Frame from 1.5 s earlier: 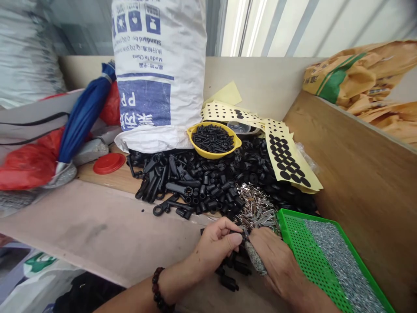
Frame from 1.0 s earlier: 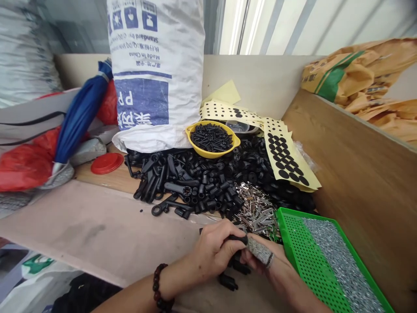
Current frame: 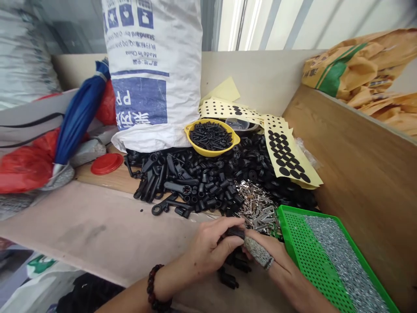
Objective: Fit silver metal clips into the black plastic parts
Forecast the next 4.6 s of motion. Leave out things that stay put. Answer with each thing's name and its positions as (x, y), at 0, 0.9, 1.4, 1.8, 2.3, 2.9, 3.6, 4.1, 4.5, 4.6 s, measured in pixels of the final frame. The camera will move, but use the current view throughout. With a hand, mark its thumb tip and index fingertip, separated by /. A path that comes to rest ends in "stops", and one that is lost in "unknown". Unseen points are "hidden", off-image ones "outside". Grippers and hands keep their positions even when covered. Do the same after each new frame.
black plastic cylindrical part: (235, 233) (241, 239) (241, 239) (240, 239) (237, 239) (233, 238) stops
left hand: (240, 239)/(246, 223) (244, 241)/(249, 240) (242, 234)/(244, 235) (244, 237)/(244, 235) (241, 240)/(245, 241) (221, 224)/(227, 224) (230, 225)/(233, 224) (238, 203)/(233, 206) (216, 216)/(219, 221) (218, 216)/(214, 221)
right hand: (245, 245)/(246, 258) (252, 249)/(249, 263) (256, 247)/(247, 251) (255, 250)/(247, 258) (256, 256)/(245, 259) (255, 227)/(240, 228) (254, 228)/(236, 225) (253, 217)/(238, 216) (257, 214)/(246, 215) (257, 217)/(243, 216)

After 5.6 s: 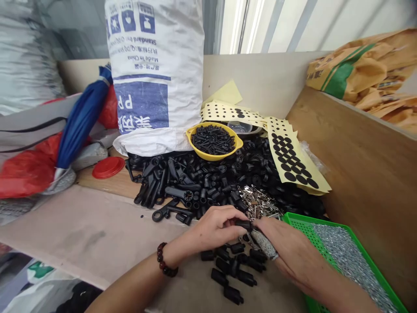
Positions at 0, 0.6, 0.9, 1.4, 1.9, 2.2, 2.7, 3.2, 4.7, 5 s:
black plastic cylindrical part: (244, 224) (247, 232) (248, 234) (248, 237) (246, 235) (243, 236) (241, 234) (238, 235) hidden hidden
left hand: (245, 230)/(250, 224) (249, 235)/(255, 232) (249, 235)/(252, 235) (247, 239)/(253, 238) (246, 238)/(252, 232) (243, 235)/(252, 236) (241, 235)/(248, 236) (236, 238)/(238, 238) (229, 224)/(228, 225) (227, 208)/(230, 205)
right hand: (264, 237)/(254, 239) (265, 240)/(260, 251) (263, 242)/(257, 250) (262, 246)/(258, 256) (254, 241)/(258, 257) (259, 247)/(258, 258) (258, 243)/(252, 253) (266, 230)/(246, 222) (250, 222)/(239, 222) (247, 229)/(236, 226)

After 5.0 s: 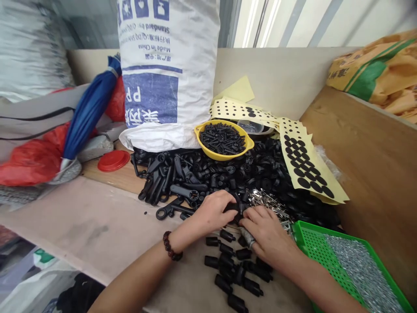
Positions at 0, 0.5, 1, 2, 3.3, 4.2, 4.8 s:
black plastic cylindrical part: (231, 207) (216, 216) (217, 213) (234, 216) (245, 248) (241, 254) hidden
left hand: (235, 211)/(238, 208) (219, 222)/(221, 219) (221, 219)/(222, 214) (247, 224)/(239, 217) (250, 251)/(254, 251) (229, 257)/(238, 255) (229, 224)/(233, 223)
right hand: (255, 235)/(243, 230) (232, 225)/(225, 221) (242, 224)/(229, 219) (269, 237)/(253, 236) (264, 263)/(253, 270) (266, 243)/(244, 232) (246, 226)/(236, 217)

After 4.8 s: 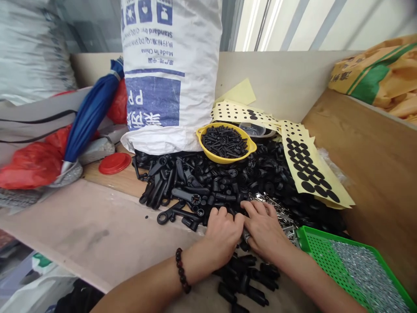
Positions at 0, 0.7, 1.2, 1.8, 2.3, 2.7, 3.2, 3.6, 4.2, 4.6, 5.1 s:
black plastic cylindrical part: hidden hidden (227, 213) (248, 222) (257, 235) (261, 250) (254, 254) (256, 256) (252, 259) (249, 257) (248, 255)
left hand: (232, 229)/(236, 228) (224, 218)/(231, 213) (229, 215)/(229, 210) (251, 222)/(252, 217) (258, 233)/(256, 227) (264, 249)/(263, 246) (261, 258)/(266, 253) (255, 255)/(260, 253) (254, 262)/(263, 258) (253, 263)/(257, 256) (255, 258)/(252, 251)
right hand: (250, 231)/(240, 221) (240, 227)/(235, 222) (250, 221)/(242, 219) (258, 218)/(254, 211) (276, 240)/(263, 246) (277, 255)/(269, 262) (271, 264)/(265, 273) (269, 267)/(263, 274) (265, 269)/(261, 281) (266, 270)/(258, 277) (264, 267)/(255, 274)

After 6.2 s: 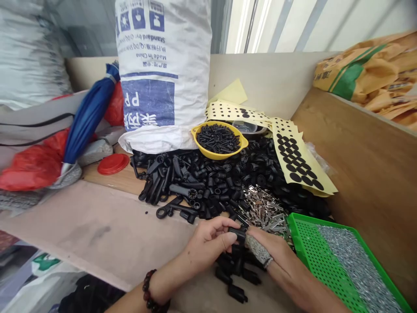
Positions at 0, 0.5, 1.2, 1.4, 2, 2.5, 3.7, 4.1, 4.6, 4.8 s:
black plastic cylindrical part: (237, 235) (239, 238) (199, 240) (196, 248) stops
left hand: (240, 235)/(241, 230) (241, 240)/(242, 236) (200, 247)/(201, 242) (191, 253)/(197, 252) (210, 230)/(212, 232) (210, 220)/(211, 222) (225, 229)/(220, 227) (230, 233)/(225, 228) (225, 226)/(220, 225) (223, 220)/(223, 219)
right hand: (249, 248)/(243, 258) (254, 250)/(244, 255) (262, 236)/(241, 231) (257, 234)/(239, 232) (262, 232)/(247, 229) (247, 223)/(232, 218) (255, 228)/(246, 223) (264, 224)/(252, 222) (245, 222)/(240, 223) (240, 218)/(236, 221)

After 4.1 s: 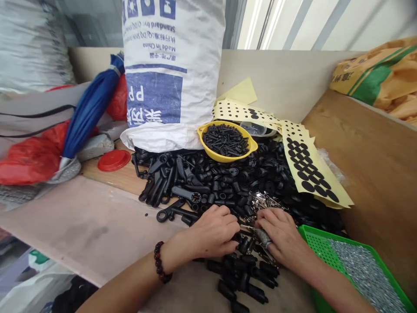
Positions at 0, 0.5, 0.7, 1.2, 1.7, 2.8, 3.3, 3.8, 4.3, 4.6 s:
black plastic cylindrical part: hidden (232, 229) (228, 226) (227, 220) (251, 216) (266, 258) (252, 261) (251, 262) (250, 280) (247, 283)
left hand: (236, 244)/(231, 238) (230, 235)/(226, 234) (228, 229)/(228, 227) (229, 226)/(231, 222) (263, 217)/(256, 217) (270, 267)/(266, 258) (255, 272)/(260, 260) (259, 270)/(265, 262) (254, 283)/(263, 278) (249, 284)/(257, 280)
right hand: (272, 235)/(259, 231) (251, 231)/(245, 231) (245, 226)/(241, 229) (246, 228)/(243, 231) (267, 222)/(257, 219) (293, 267)/(274, 263) unknown

